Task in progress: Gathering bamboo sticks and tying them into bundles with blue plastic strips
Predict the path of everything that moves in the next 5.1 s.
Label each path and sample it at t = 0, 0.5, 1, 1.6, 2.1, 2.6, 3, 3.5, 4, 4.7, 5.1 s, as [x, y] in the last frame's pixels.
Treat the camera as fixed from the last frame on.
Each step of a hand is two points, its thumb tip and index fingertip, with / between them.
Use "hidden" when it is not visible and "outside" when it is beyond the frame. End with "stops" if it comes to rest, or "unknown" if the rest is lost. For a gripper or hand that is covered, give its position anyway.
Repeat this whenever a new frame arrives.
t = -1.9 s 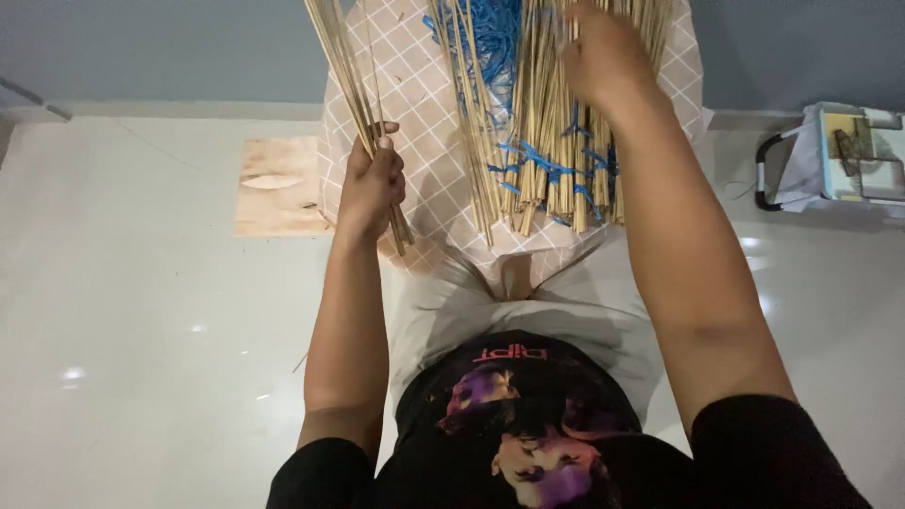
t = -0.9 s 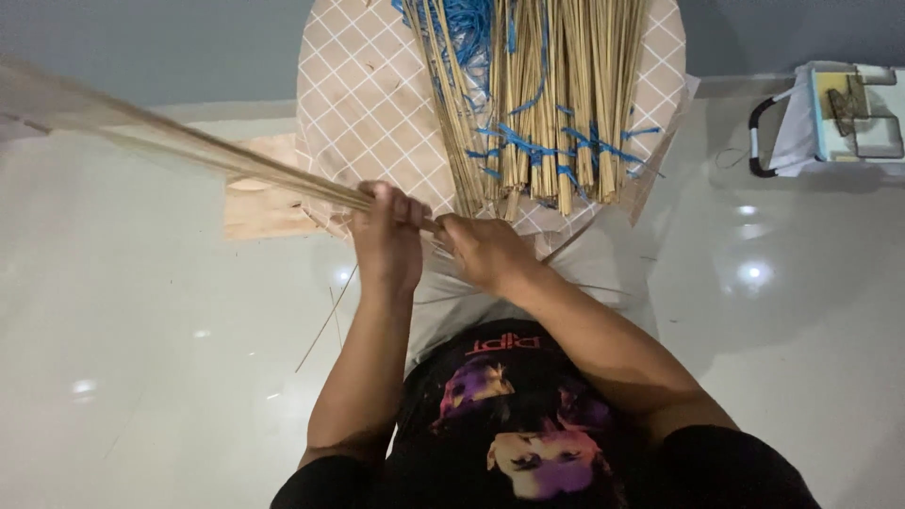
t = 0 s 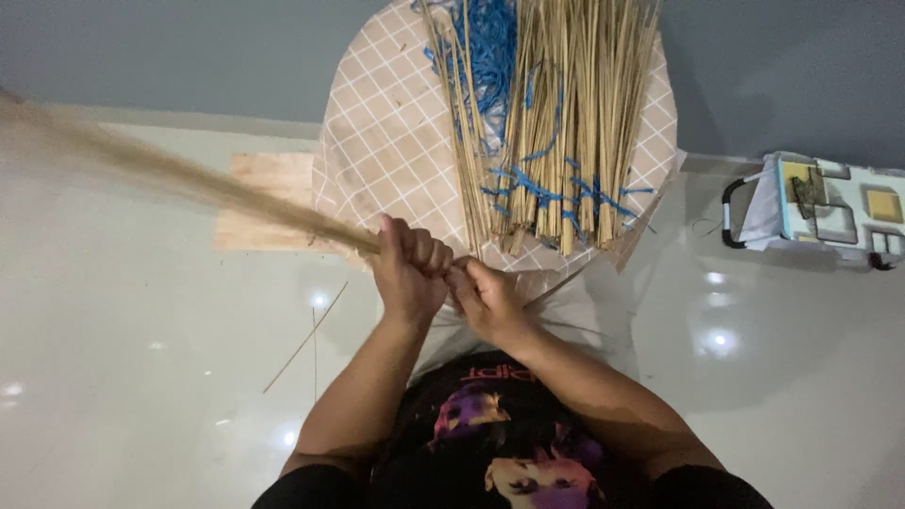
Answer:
bundle of bamboo sticks: [219, 191] [220, 275] [295, 160] [326, 299] [306, 265] [311, 265] [345, 249] [408, 253] [421, 271] [372, 283] [366, 310]
blue plastic strip: hidden hidden hidden hidden hidden [500, 40] [516, 36] [514, 209] [491, 252] [507, 261] [494, 264]
left hand: [370, 220]/[397, 261] [414, 235]/[418, 270] [434, 233]/[443, 272] [458, 284]/[452, 285] [432, 191]/[424, 209] [433, 192]/[419, 207] [440, 192]/[433, 207] [497, 223]/[522, 192] [508, 233]/[535, 218] [496, 260]/[485, 247] [481, 267]/[476, 245]
right hand: [448, 275]/[447, 296] [522, 230]/[491, 219] [468, 283]/[471, 311] [487, 264]/[489, 258] [497, 58]/[501, 64] [503, 35]/[506, 35] [525, 45]/[527, 46] [505, 237]/[506, 252] [525, 258]/[513, 256] [526, 297]/[513, 280] [513, 298]/[502, 297]

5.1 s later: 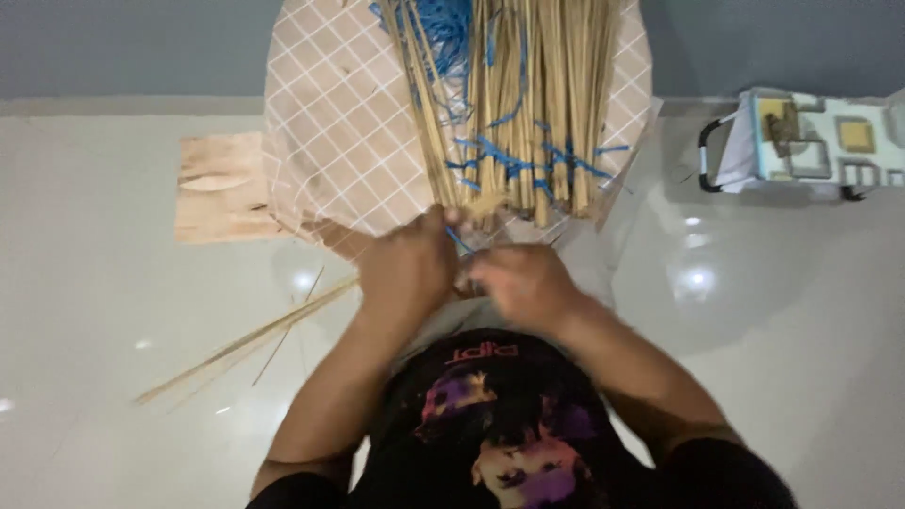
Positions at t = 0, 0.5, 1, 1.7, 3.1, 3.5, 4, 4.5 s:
bundle of bamboo sticks: [325, 298] [333, 288] [399, 192] [378, 147] [381, 171] [393, 180] [393, 187] [391, 188]
blue plastic strip: [458, 240] [476, 256] [496, 265] hidden [434, 253] [439, 264] [438, 270] [435, 273]
left hand: [444, 244]/[438, 221] [474, 264]/[458, 253] [496, 262]/[508, 240] [448, 247]/[437, 213] [431, 255]/[414, 245] [432, 266]/[414, 253] [442, 280]/[424, 260] [434, 279]/[429, 276]
right hand: [481, 274]/[469, 274] [483, 262]/[484, 263] [501, 266]/[495, 276] [455, 245]/[441, 232] [442, 246]/[435, 245] [446, 255]/[439, 254] [442, 262]/[433, 265] [442, 264]/[433, 266]

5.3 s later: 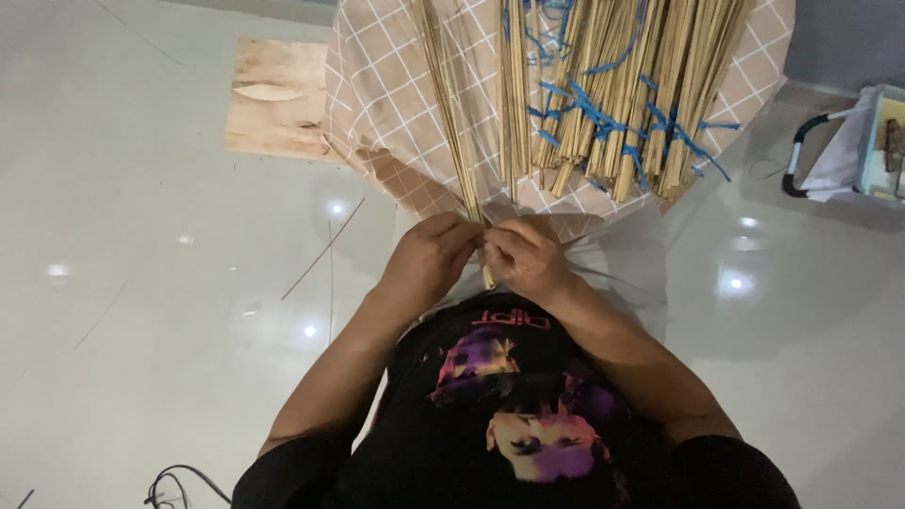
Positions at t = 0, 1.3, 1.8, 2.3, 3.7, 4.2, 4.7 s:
bundle of bamboo sticks: [454, 134] [452, 102] [376, 70] outside [713, 44] hidden hidden
blue plastic strip: hidden [506, 212] [468, 188] hidden [690, 141] hidden hidden
bundle of bamboo sticks: [513, 68] [513, 68] [513, 68] [513, 68] [513, 68] [483, 24] [478, 15]
left hand: [473, 239]/[481, 234] [472, 222]/[475, 236] [459, 174]/[451, 166] [411, 105]/[405, 108] [484, 192]/[481, 181] [520, 73]/[483, 69] [489, 79]/[473, 73]
right hand: [493, 235]/[484, 235] [540, 203]/[538, 207] [532, 213]/[526, 206] [530, 223]/[521, 220] [692, 154]/[693, 149] [706, 223]/[691, 214] [699, 233]/[683, 225]

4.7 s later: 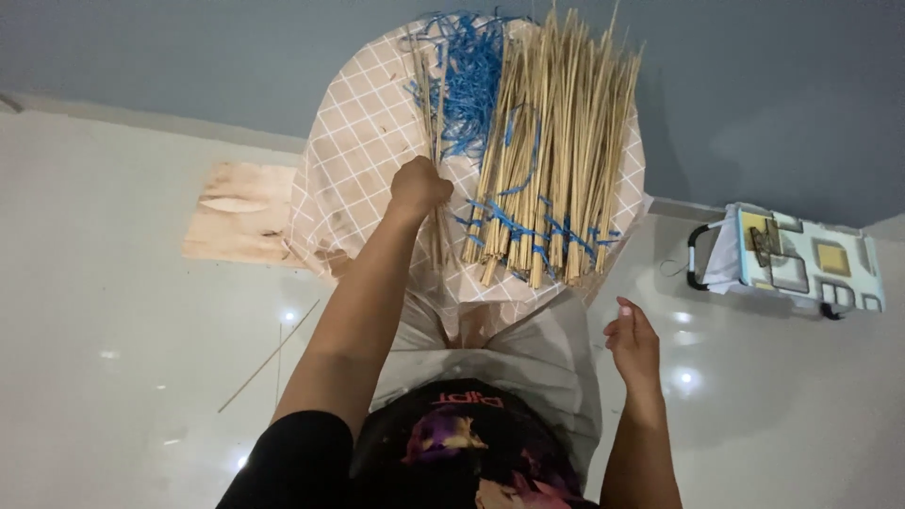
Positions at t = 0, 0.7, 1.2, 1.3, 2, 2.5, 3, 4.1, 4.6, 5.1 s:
bundle of bamboo sticks: [430, 148] [404, 151] [387, 148] [395, 155] [380, 147] [396, 148] [387, 139] [385, 93] [386, 90] [399, 106]
single bamboo stick: hidden hidden hidden hidden [458, 267] [521, 183] [615, 161] [455, 291] [495, 258] [543, 219]
left hand: [442, 190]/[428, 184] [418, 174]/[412, 171] [404, 156]/[400, 166] [413, 168]/[400, 160] [394, 184]/[386, 169] [405, 204]/[393, 188] [404, 194]/[386, 177] [377, 121]/[379, 66] [381, 117]/[383, 70] [406, 126]/[396, 117]
right hand: [630, 309]/[617, 303] [624, 320]/[612, 314] [607, 314]/[593, 318] [543, 322]/[542, 332] [513, 342]/[497, 361] [595, 300]/[572, 316] [636, 285]/[610, 295] [513, 372]/[502, 396] [633, 394]/[616, 368] [658, 369]/[644, 350]

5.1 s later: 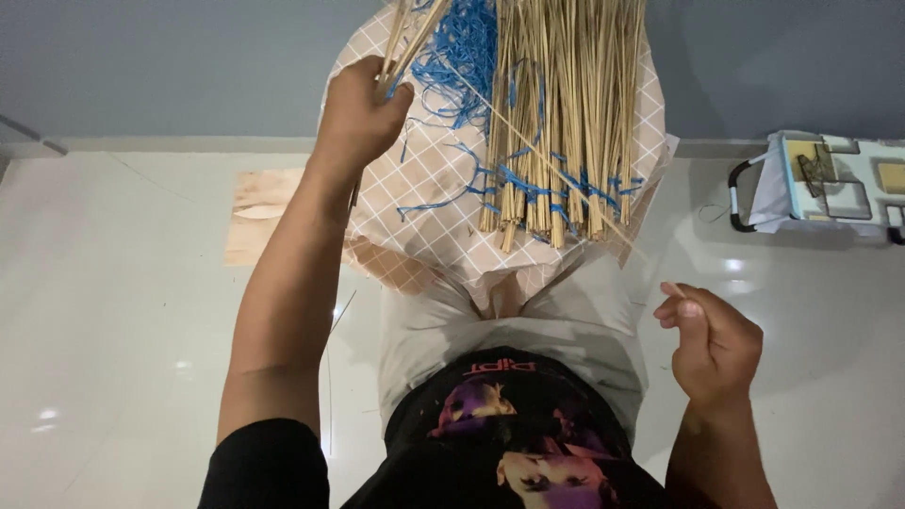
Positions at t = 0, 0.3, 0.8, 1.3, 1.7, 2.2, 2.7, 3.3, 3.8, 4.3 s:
bundle of bamboo sticks: [392, 68] [394, 80] [386, 85] [388, 86] [402, 81] [438, 97] [313, 147] [326, 140] [192, 124] [223, 131]
single bamboo stick: [552, 167] [589, 139] [593, 193] [565, 201] [616, 158] hidden hidden hidden hidden hidden
left hand: [403, 90]/[393, 84] [427, 94]/[397, 81] [406, 98]/[399, 109] [393, 88]/[413, 110] [389, 85]/[417, 114] [422, 119]/[433, 152] [326, 170]/[338, 199] [405, 183]/[393, 175] [310, 118]/[341, 168] [327, 153]/[351, 193]
right hand: [687, 304]/[671, 287] [705, 281]/[678, 279] [705, 289]/[682, 292] [682, 293]/[661, 296] [707, 282]/[680, 277] [545, 203]/[528, 181] [493, 110]/[490, 111] [469, 211]/[460, 206] [507, 299]/[500, 280] [527, 302]/[519, 287]

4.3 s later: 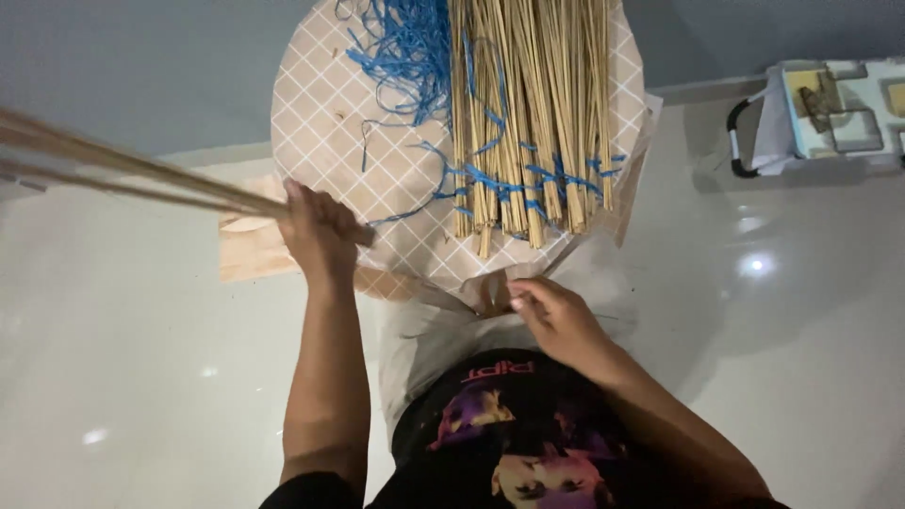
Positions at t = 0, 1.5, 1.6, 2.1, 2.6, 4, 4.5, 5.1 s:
bundle of bamboo sticks: [163, 181] [321, 233] [333, 213] [305, 204] [302, 237] [296, 223] [281, 249] [278, 247]
left hand: [279, 181]/[314, 216] [412, 242]/[421, 286] [438, 249]/[440, 263] [418, 248]/[440, 262] [411, 258]/[414, 292] [417, 253]/[423, 283] [398, 253]/[421, 282] [391, 264]/[414, 309]
right hand: [515, 298]/[506, 282] [470, 307]/[477, 312] [478, 300]/[476, 302] [465, 308]/[466, 312] [455, 327]/[452, 316] [465, 315]/[465, 317] [457, 305]/[453, 308] [458, 321]/[456, 332]

